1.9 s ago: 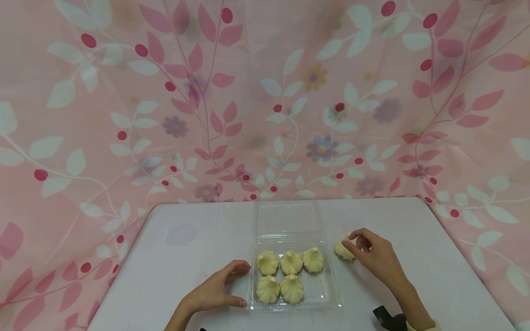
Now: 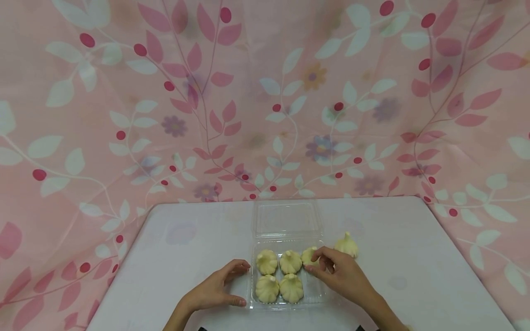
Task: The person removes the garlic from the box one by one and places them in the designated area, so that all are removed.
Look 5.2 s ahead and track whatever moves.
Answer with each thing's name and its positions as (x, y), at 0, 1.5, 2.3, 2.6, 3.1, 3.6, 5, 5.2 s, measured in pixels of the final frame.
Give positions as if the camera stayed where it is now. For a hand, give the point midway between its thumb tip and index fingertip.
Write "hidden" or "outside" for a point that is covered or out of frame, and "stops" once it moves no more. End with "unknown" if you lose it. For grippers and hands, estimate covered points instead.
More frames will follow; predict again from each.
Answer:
white garlic bulb: (291, 289) (291, 289) (290, 289) (290, 290) (293, 288) (300, 282) (339, 253) (345, 250)
right hand: (308, 269) (292, 282) (290, 283) (291, 283) (293, 282) (302, 276) (345, 248) (352, 244)

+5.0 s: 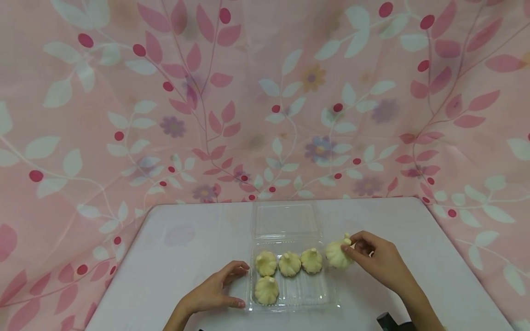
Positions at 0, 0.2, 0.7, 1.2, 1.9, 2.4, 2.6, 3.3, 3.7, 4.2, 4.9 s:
white garlic bulb: (339, 254) (345, 251) (360, 243) (367, 243) (370, 243) (371, 245) (371, 246) stops
right hand: (345, 249) (352, 245) (368, 238) (374, 237) (377, 237) (377, 240) stops

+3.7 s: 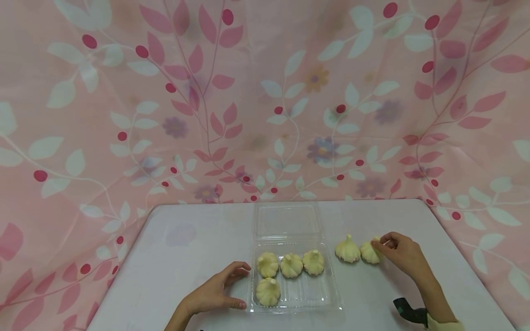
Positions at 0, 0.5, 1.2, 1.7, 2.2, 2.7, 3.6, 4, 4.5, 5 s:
right hand: (376, 245) (378, 244) (377, 244) (374, 243) (374, 241) (371, 239) (354, 244) (346, 246) (333, 251) (319, 256)

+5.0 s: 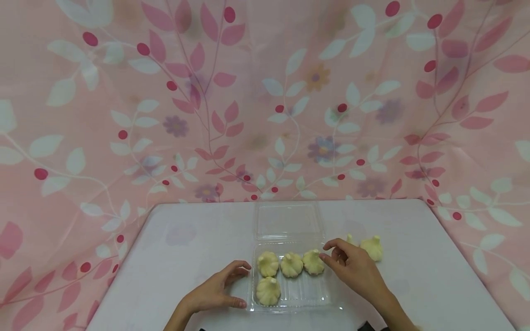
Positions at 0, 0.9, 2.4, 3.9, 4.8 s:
right hand: (320, 256) (299, 269) (277, 282) (272, 285) (277, 285)

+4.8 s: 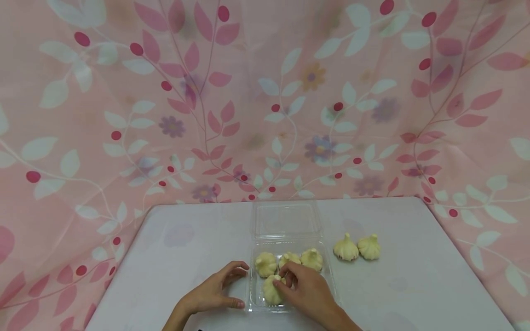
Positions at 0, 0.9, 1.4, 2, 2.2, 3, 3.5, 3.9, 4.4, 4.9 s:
white garlic bulb: (274, 290) (285, 278) (298, 269) (311, 261) (314, 258) (343, 243) (358, 236) (367, 233) (378, 231) (388, 232)
right hand: (275, 284) (290, 271) (302, 264) (316, 255) (322, 252) (351, 237) (368, 230) (378, 225) (391, 223) (400, 224)

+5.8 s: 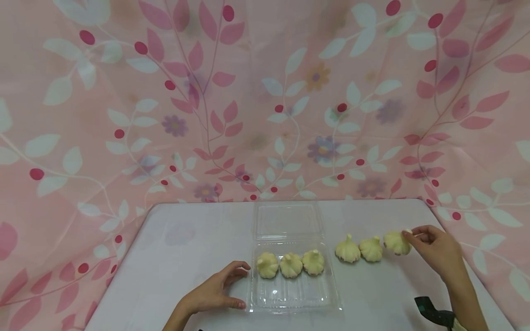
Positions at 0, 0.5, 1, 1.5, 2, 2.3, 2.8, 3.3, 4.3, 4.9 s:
white garlic bulb: (397, 243) (397, 246) (395, 250) (394, 251) (394, 251) (398, 254) stops
right hand: (409, 235) (408, 238) (405, 240) (401, 242) (402, 240) (401, 238) (395, 237) (382, 236) (354, 237) (338, 243)

